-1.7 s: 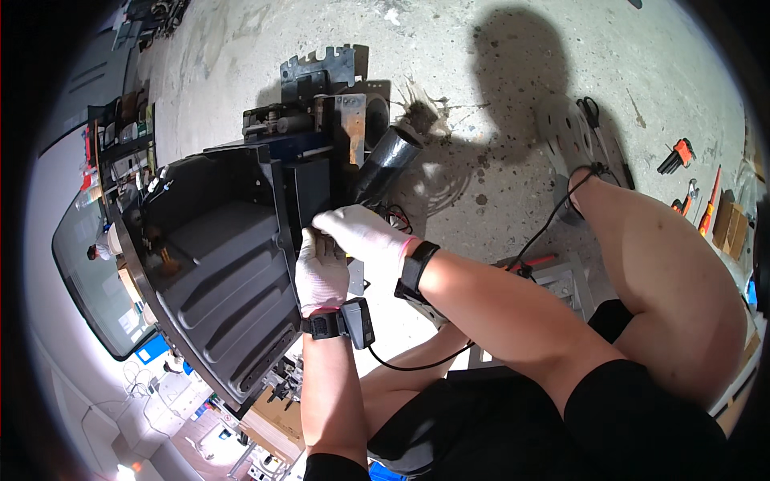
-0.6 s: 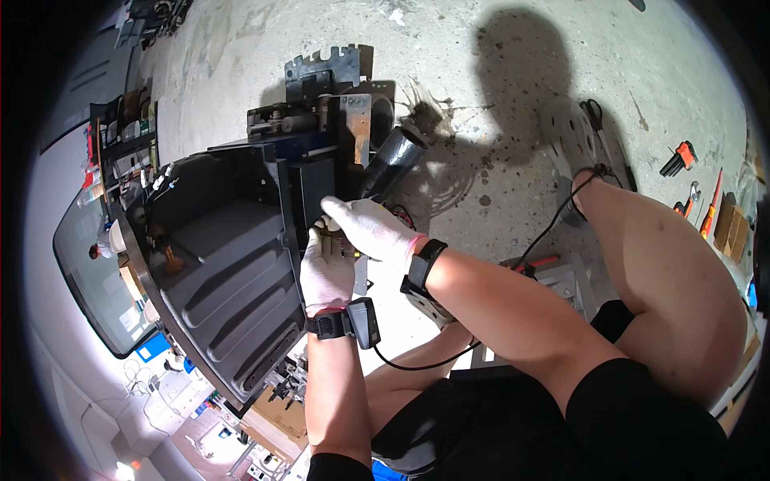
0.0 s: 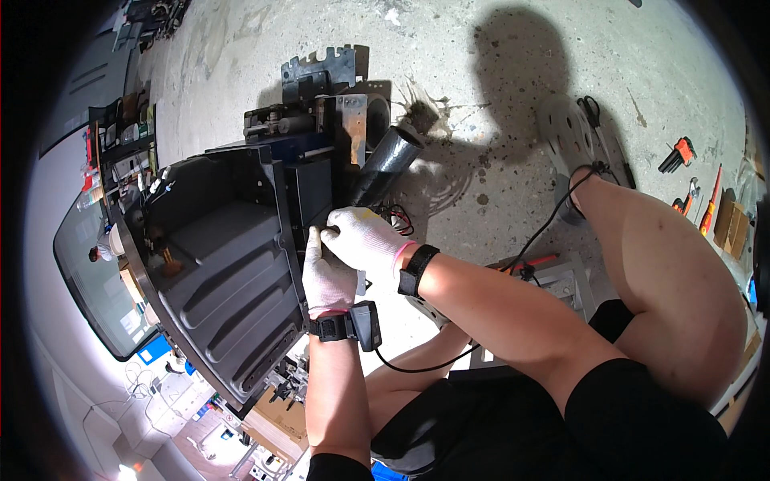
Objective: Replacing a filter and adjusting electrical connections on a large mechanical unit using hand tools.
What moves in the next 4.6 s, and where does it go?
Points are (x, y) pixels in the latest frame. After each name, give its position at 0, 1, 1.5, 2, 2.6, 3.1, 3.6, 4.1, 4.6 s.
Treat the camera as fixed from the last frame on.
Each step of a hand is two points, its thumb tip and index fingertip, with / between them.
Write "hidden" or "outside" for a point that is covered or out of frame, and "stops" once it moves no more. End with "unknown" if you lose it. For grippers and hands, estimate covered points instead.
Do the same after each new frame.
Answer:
thin black hex key: (327, 228) (358, 207) (436, 174) (698, 185) (691, 246) (641, 229) (531, 205) (354, 188) hidden
left hand: (310, 231)/(331, 221) (372, 232)/(366, 228) (469, 201)/(463, 193) (478, 269)/(477, 263) (368, 186)/(391, 189) (251, 291)/(259, 271) (295, 235)/(307, 225) (307, 235)/(329, 225) (302, 235)/(322, 237)
right hand: (329, 232)/(336, 231) (361, 225)/(369, 214) (443, 195)/(454, 173) (697, 187)/(695, 201) (689, 250)/(684, 256) (727, 260)/(720, 258) unknown

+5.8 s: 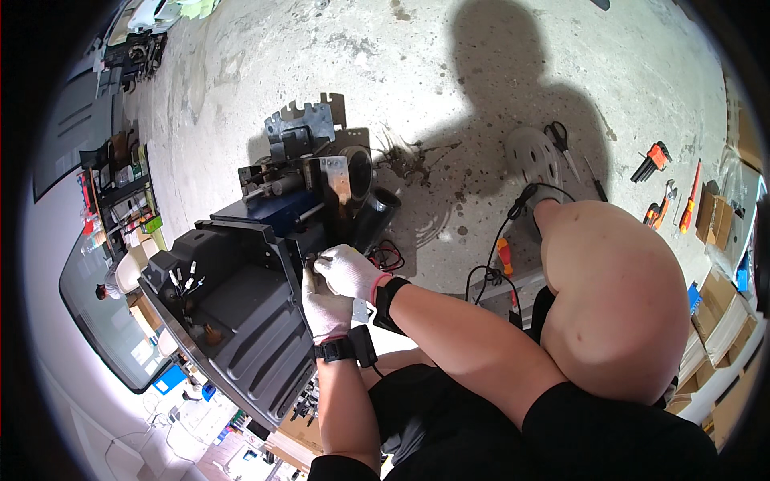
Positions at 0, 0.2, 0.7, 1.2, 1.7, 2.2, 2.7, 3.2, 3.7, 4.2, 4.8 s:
thin black hex key: (314, 261) (316, 256) hidden hidden hidden hidden hidden (332, 267) hidden hidden hidden
left hand: (316, 271)/(316, 256) (323, 267)/(322, 250) (302, 260)/(312, 251) (300, 259)/(312, 252) (306, 255)/(317, 249) (302, 260)/(312, 251) (306, 257)/(319, 249) (307, 254)/(321, 245) (324, 269)/(335, 256) (334, 307)/(339, 309) (317, 298)/(329, 304)
right hand: (317, 263)/(319, 272) (319, 259)/(320, 266) (317, 267)/(324, 266) (319, 258)/(327, 263) (318, 259)/(322, 271) (313, 266)/(329, 261) (330, 251)/(342, 278) (326, 270)/(339, 269) (321, 246)/(321, 234) (309, 259)/(302, 240) (437, 18)/(441, 18)

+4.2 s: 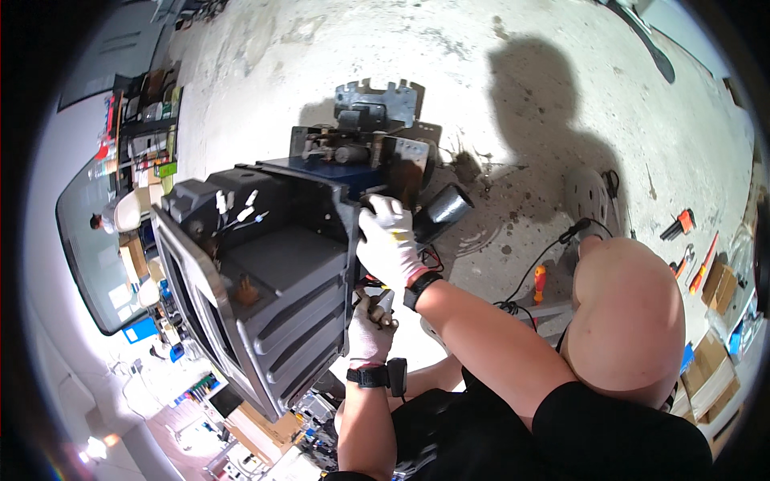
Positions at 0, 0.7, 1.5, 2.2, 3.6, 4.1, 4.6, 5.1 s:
thin black hex key: hidden hidden hidden hidden (405, 221) (402, 206) (413, 236) (403, 232)
left hand: (368, 296)/(373, 299) (361, 281)/(373, 290) (356, 281)/(374, 280) (374, 292)/(392, 281) (364, 256)/(383, 244) (376, 228)/(387, 214) (388, 234)/(396, 225) (382, 237)/(395, 227)
right hand: (364, 237)/(362, 215) (553, 48)/(555, 50) (426, 201)/(441, 177) (408, 278)/(416, 292) (417, 232)/(423, 227) (407, 210)/(415, 208) (424, 235)/(428, 231) (424, 231)/(428, 231)

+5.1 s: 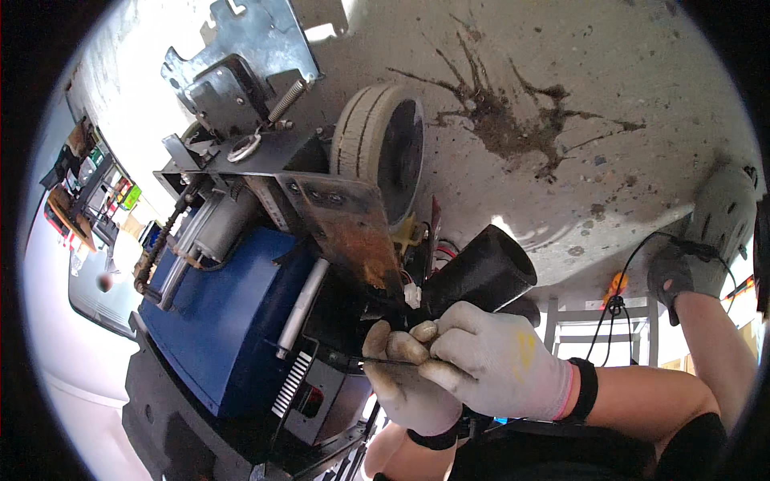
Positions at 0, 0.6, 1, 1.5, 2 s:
left hand: (360, 368)/(378, 321) (364, 375)/(389, 351) (360, 367)/(390, 347) (369, 372)/(392, 342) (374, 359)/(402, 337)
right hand: (431, 376)/(438, 359) (424, 384)/(437, 372) (422, 377)/(432, 368) (428, 379)/(436, 365) (418, 376)/(415, 364)

